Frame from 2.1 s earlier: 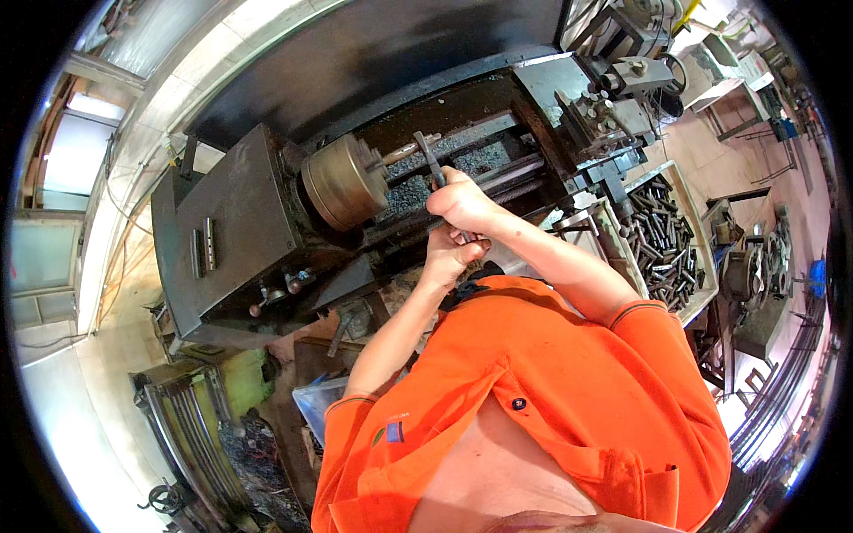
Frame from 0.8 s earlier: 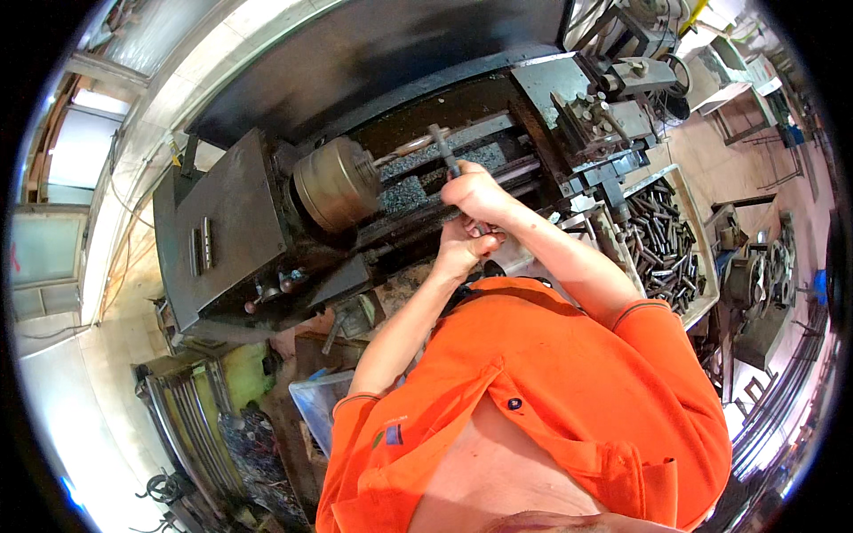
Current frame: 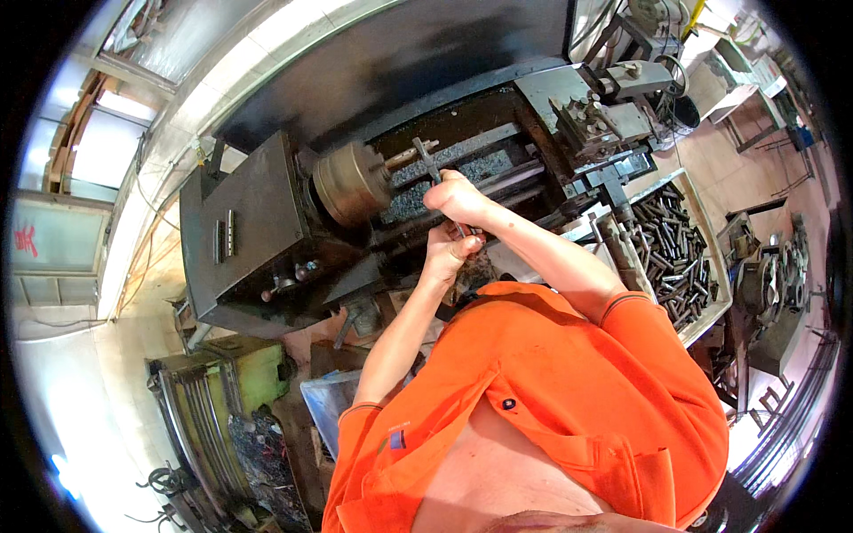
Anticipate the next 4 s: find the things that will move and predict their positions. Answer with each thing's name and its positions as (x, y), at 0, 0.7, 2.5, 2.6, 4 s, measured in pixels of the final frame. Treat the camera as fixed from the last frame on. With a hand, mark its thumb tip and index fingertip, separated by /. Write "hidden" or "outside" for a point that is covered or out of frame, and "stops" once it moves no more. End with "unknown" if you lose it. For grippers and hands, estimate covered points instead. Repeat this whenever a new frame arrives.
long metal pliers: (435, 175) (450, 166) (650, 263) (638, 262) (517, 334)
left hand: (485, 236)/(477, 231) (491, 232)/(487, 225) (504, 322)/(492, 310) (494, 335)/(481, 321) (378, 470)/(380, 470)
right hand: (433, 195)/(437, 194) (442, 190)/(448, 189) (664, 240)/(645, 236) (654, 247)/(634, 246) (518, 319)/(508, 333)

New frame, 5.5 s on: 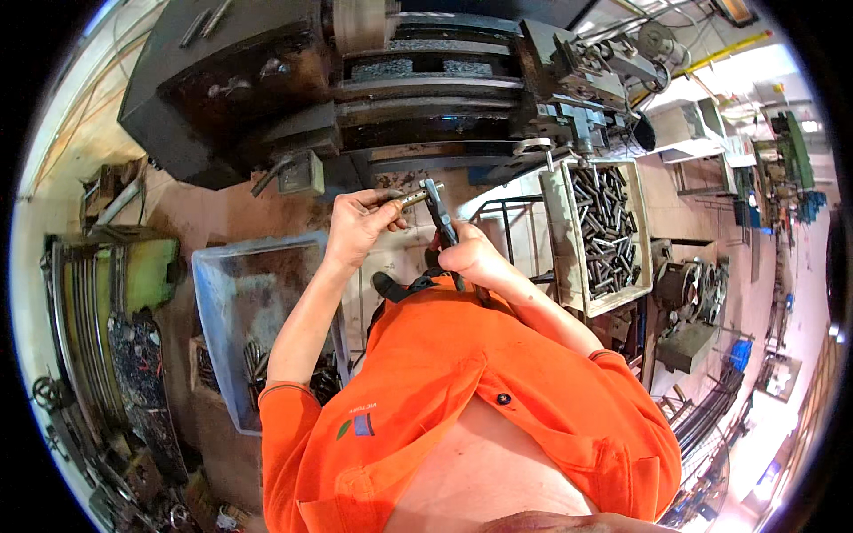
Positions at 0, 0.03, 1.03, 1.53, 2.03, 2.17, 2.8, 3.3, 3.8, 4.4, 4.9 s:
long metal pliers: (444, 227) (447, 225) (492, 70) (472, 48) (456, 62) (453, 60) (442, 52) (414, 53) (436, 52) (453, 47) (438, 47)
short steel sleeve: (414, 197) (418, 195) (476, 38) (455, 23) (421, 27) (412, 29) (427, 26) (402, 27) (421, 26) (436, 22) (425, 22)
left hand: (399, 202)/(401, 200) (403, 199)/(405, 198) (515, 126)/(501, 114) (497, 97)/(486, 105) (469, 120)/(468, 112) (453, 119)/(451, 115) (460, 107)/(452, 106) (447, 105)/(439, 103) (456, 107)/(450, 105) (474, 105)/(463, 113) (470, 106)/(459, 110)
right hand: (446, 256)/(442, 248) (448, 254)/(444, 247) (482, 85)/(477, 77) (457, 68)/(460, 67) (444, 72)/(449, 69) (421, 75)/(427, 69) (417, 75)/(422, 73) (393, 81)/(394, 79) (409, 76)/(413, 79) (438, 60)/(443, 64) (430, 64)/(433, 66)

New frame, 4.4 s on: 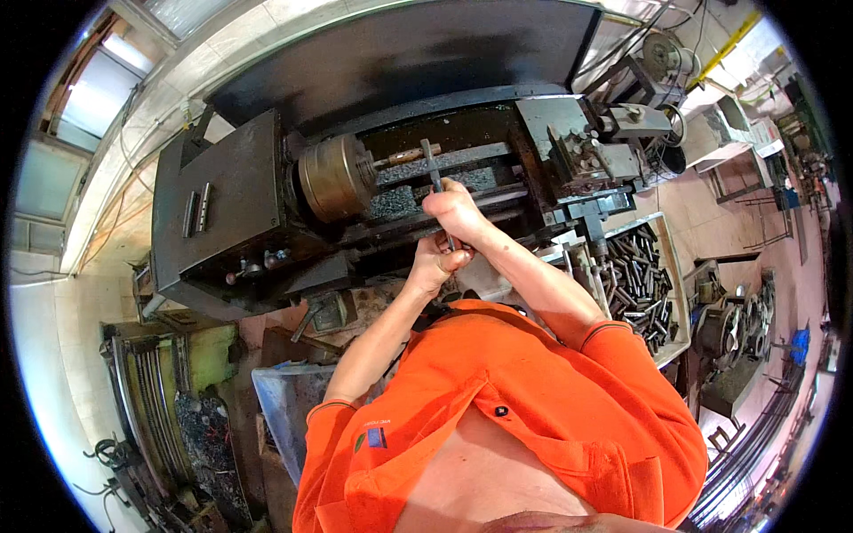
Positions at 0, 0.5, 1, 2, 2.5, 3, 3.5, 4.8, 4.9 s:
long metal pliers: (436, 180) (421, 182) (453, 175) (591, 316) (542, 326) (478, 326) (480, 335) (434, 356) (437, 353)
short steel sleeve: (412, 155) (401, 155) (432, 149) hidden hidden hidden hidden hidden hidden
left hand: (467, 249)/(461, 251) (463, 252)/(458, 245) (487, 247)/(480, 240) (472, 330)/(466, 303) (441, 372)/(424, 351) (327, 460)/(322, 460) (327, 447)/(327, 446) (395, 367)/(386, 361) (398, 362)/(388, 354)
right hand: (425, 200)/(431, 199) (418, 203)/(423, 202) (448, 192)/(450, 194) (601, 312)/(591, 309) (551, 316)/(538, 320) (489, 308)/(474, 321) (482, 321)/(472, 332) (442, 383)/(442, 372) (444, 380)/(447, 368)

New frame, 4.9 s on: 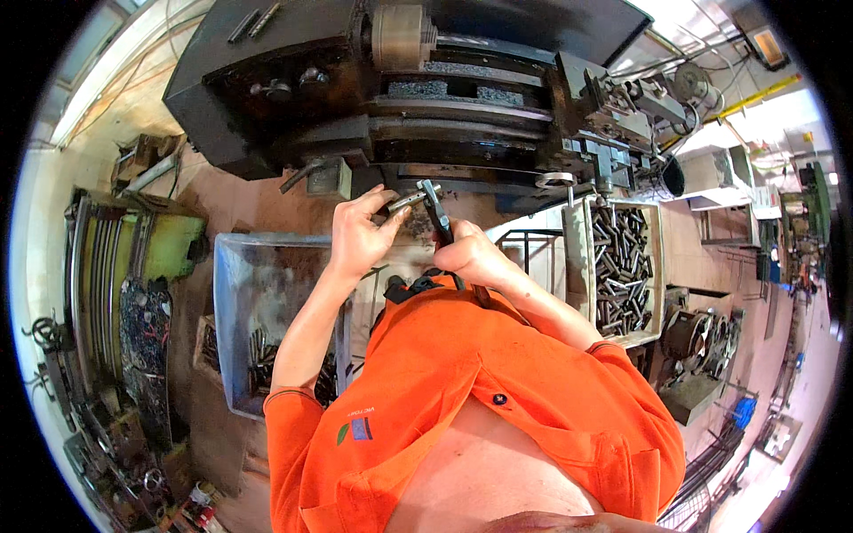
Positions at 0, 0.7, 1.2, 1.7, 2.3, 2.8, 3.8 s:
long metal pliers: (441, 224) (506, 169) (523, 91) (496, 76) (473, 75) (495, 77) (487, 73)
short steel sleeve: (409, 200) (498, 128) (510, 61) (482, 50) (459, 50) (478, 53) (472, 48)
left hand: (405, 211)/(396, 200) (500, 242)/(501, 216) (540, 150)/(528, 139) (516, 134)/(507, 134) (492, 137)/(481, 132) (507, 143)/(490, 133) (503, 132)/(495, 135)
right hand: (442, 254)/(446, 246) (491, 175)/(494, 173) (510, 104)/(510, 101) (482, 90)/(484, 93) (462, 90)/(469, 94) (477, 93)/(481, 99) (471, 88)/(474, 92)

